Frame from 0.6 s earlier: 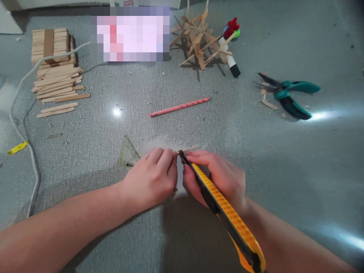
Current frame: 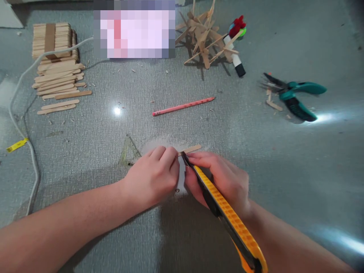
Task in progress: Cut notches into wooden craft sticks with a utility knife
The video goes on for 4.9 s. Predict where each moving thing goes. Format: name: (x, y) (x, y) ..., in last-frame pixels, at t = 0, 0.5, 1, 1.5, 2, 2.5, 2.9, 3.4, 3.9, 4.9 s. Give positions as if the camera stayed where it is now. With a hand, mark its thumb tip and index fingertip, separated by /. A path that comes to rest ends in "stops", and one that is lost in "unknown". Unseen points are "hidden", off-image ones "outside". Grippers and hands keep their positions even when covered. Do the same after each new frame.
yellow and black utility knife: (224, 212) (227, 205) (226, 204) (223, 207) (235, 203) (231, 202) (241, 202) (279, 193) (277, 193) (251, 209)
wooden craft stick: (183, 152) (184, 151) (184, 151) (184, 151) (185, 150) (185, 151) (184, 150) (193, 143) (180, 168) (183, 171)
left hand: (175, 166)/(171, 166) (174, 165)/(171, 167) (177, 166)/(172, 167) (177, 164)/(172, 167) (178, 164)/(174, 164) (177, 165)/(173, 165) (178, 166)/(174, 164) (176, 158)/(189, 145) (181, 175)/(186, 153) (178, 164)/(176, 166)
right hand: (189, 168)/(185, 165) (193, 168)/(189, 165) (192, 168)/(188, 164) (192, 169)/(191, 172) (194, 167)/(193, 164) (193, 166)/(192, 167) (197, 165)/(197, 164) (207, 159)/(211, 155) (209, 167)/(210, 164) (200, 179)/(197, 175)

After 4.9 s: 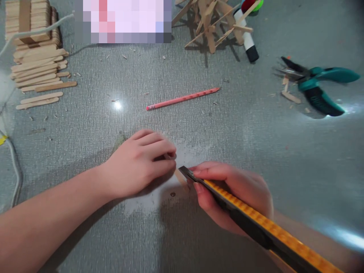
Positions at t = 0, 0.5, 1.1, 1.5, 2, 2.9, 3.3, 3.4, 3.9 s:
yellow and black utility knife: (256, 226) (242, 229) (239, 228) (239, 227) (224, 233) (233, 233) (237, 232) (237, 232) (233, 230)
left hand: (172, 166)/(171, 168) (173, 170)/(169, 171) (173, 168)/(168, 171) (174, 169)/(169, 170) (173, 172)/(167, 172) (172, 171)/(164, 176) (173, 170)/(165, 176) stops
right hand: (197, 184)/(193, 182) (193, 186)/(185, 184) (193, 186)/(185, 184) (193, 185)/(187, 184) (189, 191)/(188, 197) (199, 193)/(193, 196) (198, 192)/(189, 192) (197, 192)/(188, 191) (193, 191)/(183, 187)

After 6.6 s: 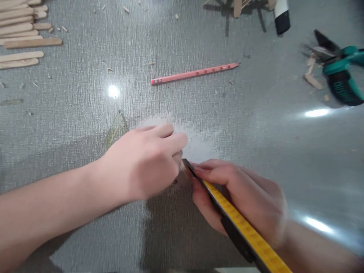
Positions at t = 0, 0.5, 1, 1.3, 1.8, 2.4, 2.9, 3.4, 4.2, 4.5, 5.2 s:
yellow and black utility knife: (239, 227) (241, 231) (266, 226) (283, 221) (313, 202) (269, 221) (252, 210) (245, 222) (252, 221) (248, 222) (328, 203)
wooden craft stick: (184, 166) (183, 165) (184, 164) (185, 160) (186, 160) (182, 153) (180, 153) (181, 152) stops
left hand: (179, 158)/(162, 162) (170, 157)/(161, 166) (175, 157)/(162, 164) (178, 159)/(164, 164) (179, 169)/(160, 170) (175, 179)/(176, 171) (180, 174)/(178, 169) (175, 177)/(171, 186) (178, 175)/(172, 182) (176, 174)/(172, 181) (177, 155)/(168, 155)
right hand: (198, 179)/(196, 182) (197, 180)/(199, 190) (206, 177)/(205, 174) (213, 171)/(215, 154) (220, 150)/(221, 143) (206, 174)/(203, 171) (198, 173)/(193, 166) (194, 175)/(193, 178) (198, 176)/(195, 173) (195, 176)/(198, 183) (228, 157)/(240, 156)

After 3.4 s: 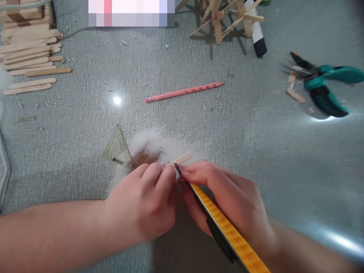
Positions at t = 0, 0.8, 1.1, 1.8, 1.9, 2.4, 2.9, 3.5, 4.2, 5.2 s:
yellow and black utility knife: (226, 230) (232, 229) (229, 230) (298, 213) (319, 206) (259, 244) (242, 240) (236, 254) (275, 236) (246, 225)
wooden craft stick: (175, 162) (176, 162) (176, 162) (176, 163) (179, 162) (165, 173) (165, 173) (165, 172) (162, 157) (168, 168)
left hand: (169, 186)/(166, 195) (171, 185)/(166, 191) (170, 184)/(166, 190) (170, 166)/(163, 165) (171, 174)/(180, 156) (160, 187)/(185, 165) unknown
right hand: (185, 185)/(182, 188) (188, 186)/(183, 183) (186, 186)/(186, 192) (215, 169)/(225, 167) (234, 164)/(245, 166) (186, 191)/(184, 191) (180, 188)/(177, 192) (182, 191)/(181, 203) (192, 181)/(191, 176) (183, 178)/(184, 175)

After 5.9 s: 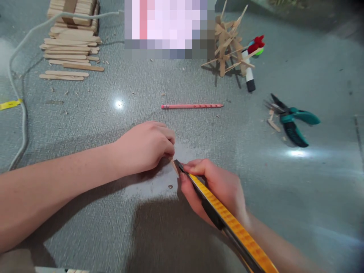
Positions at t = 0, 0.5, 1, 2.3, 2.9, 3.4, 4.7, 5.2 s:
yellow and black utility knife: (225, 220) (234, 222) (230, 217) (239, 218) (228, 220) hidden (283, 209) (301, 209)
wooden craft stick: (174, 165) (176, 167) (175, 166) (175, 167) (174, 166) (175, 168) (184, 157) (172, 171)
left hand: (169, 152)/(166, 164) (165, 153)/(165, 162) (165, 154)/(166, 162) (163, 152)/(163, 160) (162, 157)/(163, 163) (161, 156)/(163, 163) (176, 167)/(175, 166) (163, 177)/(190, 159)
right hand: (182, 176)/(186, 180) (189, 180)/(192, 178) (184, 177)/(185, 174) (189, 178)/(192, 176) (182, 176)/(185, 178) unknown

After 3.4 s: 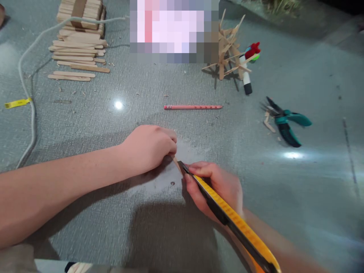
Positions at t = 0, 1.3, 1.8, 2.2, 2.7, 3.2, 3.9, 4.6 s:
yellow and black utility knife: hidden (278, 201) (294, 200) (248, 211) (240, 211) (226, 215) (229, 215) (224, 215)
wooden craft stick: (177, 165) (186, 155) (174, 168) stops
left hand: (164, 154)/(166, 161) (179, 164)/(177, 164) (166, 174)/(191, 157) (171, 184)/(187, 158) (171, 186)/(187, 161) stops

